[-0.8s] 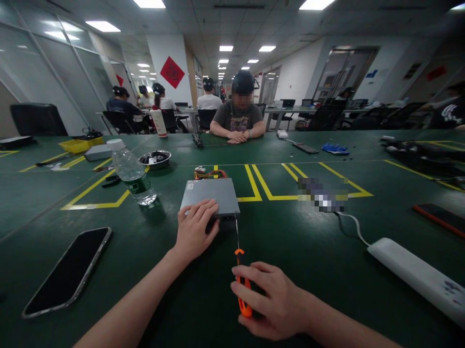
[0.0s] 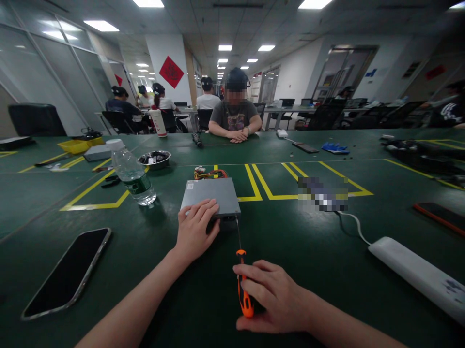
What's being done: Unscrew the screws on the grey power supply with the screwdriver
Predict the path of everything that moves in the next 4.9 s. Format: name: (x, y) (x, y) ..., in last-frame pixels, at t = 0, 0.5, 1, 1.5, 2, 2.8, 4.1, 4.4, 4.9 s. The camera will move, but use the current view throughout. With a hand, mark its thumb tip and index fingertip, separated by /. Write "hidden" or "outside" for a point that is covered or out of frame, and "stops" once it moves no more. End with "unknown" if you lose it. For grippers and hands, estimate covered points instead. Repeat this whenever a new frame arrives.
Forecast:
right hand: (243, 327)/(239, 288) (242, 322)/(233, 288) (241, 320)/(231, 292) (241, 319)/(231, 290) (238, 322)/(233, 291) (248, 317)/(240, 290) (244, 322)/(242, 291) (245, 319)/(244, 292) (246, 318)/(243, 288)

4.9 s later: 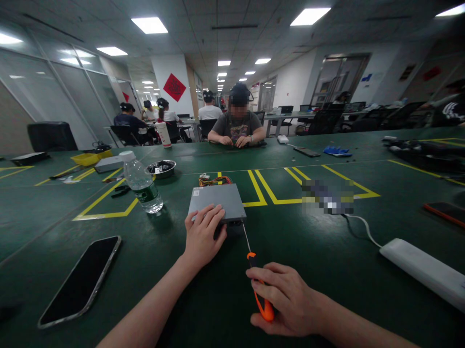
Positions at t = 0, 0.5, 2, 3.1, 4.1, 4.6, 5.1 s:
orange and black screwdriver: (255, 270) (257, 271) (240, 271) stops
right hand: (258, 322)/(252, 292) (258, 319)/(258, 293) (246, 322)/(234, 289) (242, 323)/(235, 301) (239, 319)/(238, 291) (241, 336)/(238, 287) (244, 328)/(239, 290)

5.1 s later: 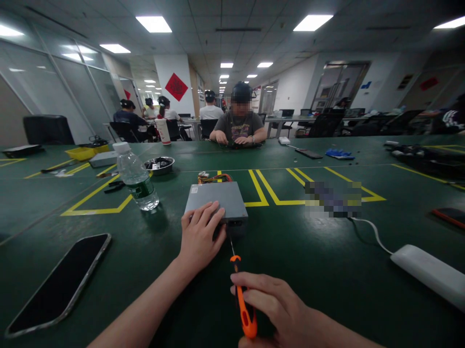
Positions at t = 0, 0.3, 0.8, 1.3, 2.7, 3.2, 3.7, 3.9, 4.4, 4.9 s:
orange and black screwdriver: (238, 276) (242, 276) (242, 276) (238, 277) (240, 278) (239, 276) (241, 276) (245, 277) (247, 276) (265, 272)
right hand: (247, 346)/(240, 298) (248, 344)/(243, 303) (251, 347)/(241, 299) (247, 344)/(234, 304) outside/(238, 294) (242, 336)/(234, 294) (246, 333)/(234, 297) (254, 326)/(240, 295) (257, 336)/(249, 299) (275, 307)/(266, 288)

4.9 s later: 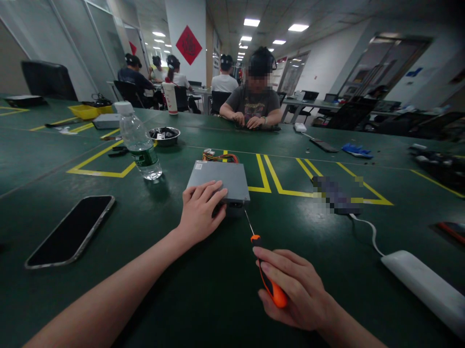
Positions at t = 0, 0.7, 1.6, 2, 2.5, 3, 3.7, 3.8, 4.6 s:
right hand: (265, 285)/(260, 269) (264, 294)/(251, 267) (266, 270)/(264, 256) (269, 273)/(263, 255) (272, 270)/(272, 255) (265, 274)/(264, 257) (252, 277)/(255, 254) (255, 275)/(258, 252) (252, 272)/(264, 252)

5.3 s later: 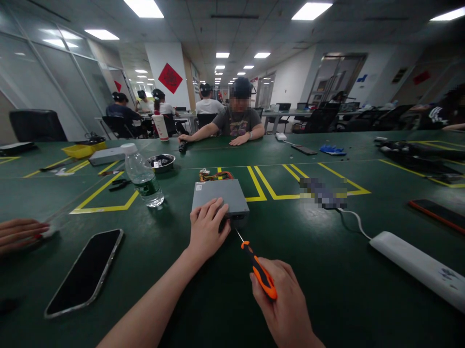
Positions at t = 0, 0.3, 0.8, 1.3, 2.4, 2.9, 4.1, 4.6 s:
orange and black screwdriver: (253, 257) (251, 255) (248, 255) (245, 259) (240, 262) (243, 261) (237, 261) (239, 260)
right hand: (257, 278)/(255, 260) (255, 273)/(254, 257) (259, 279)/(243, 268) (249, 280)/(245, 268) (244, 303)/(246, 292) (249, 308)/(248, 289) (246, 307)/(235, 285) (245, 307)/(240, 288)

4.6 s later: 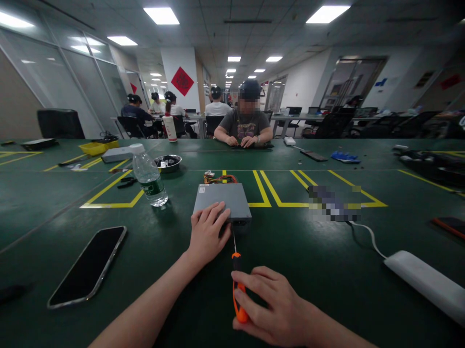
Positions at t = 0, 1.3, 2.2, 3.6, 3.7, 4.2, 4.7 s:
right hand: (241, 322)/(237, 300) (243, 320)/(234, 293) (247, 298)/(232, 289) (246, 319)/(239, 292) (243, 325)/(240, 291) (242, 324)/(237, 298) (245, 323)/(239, 296)

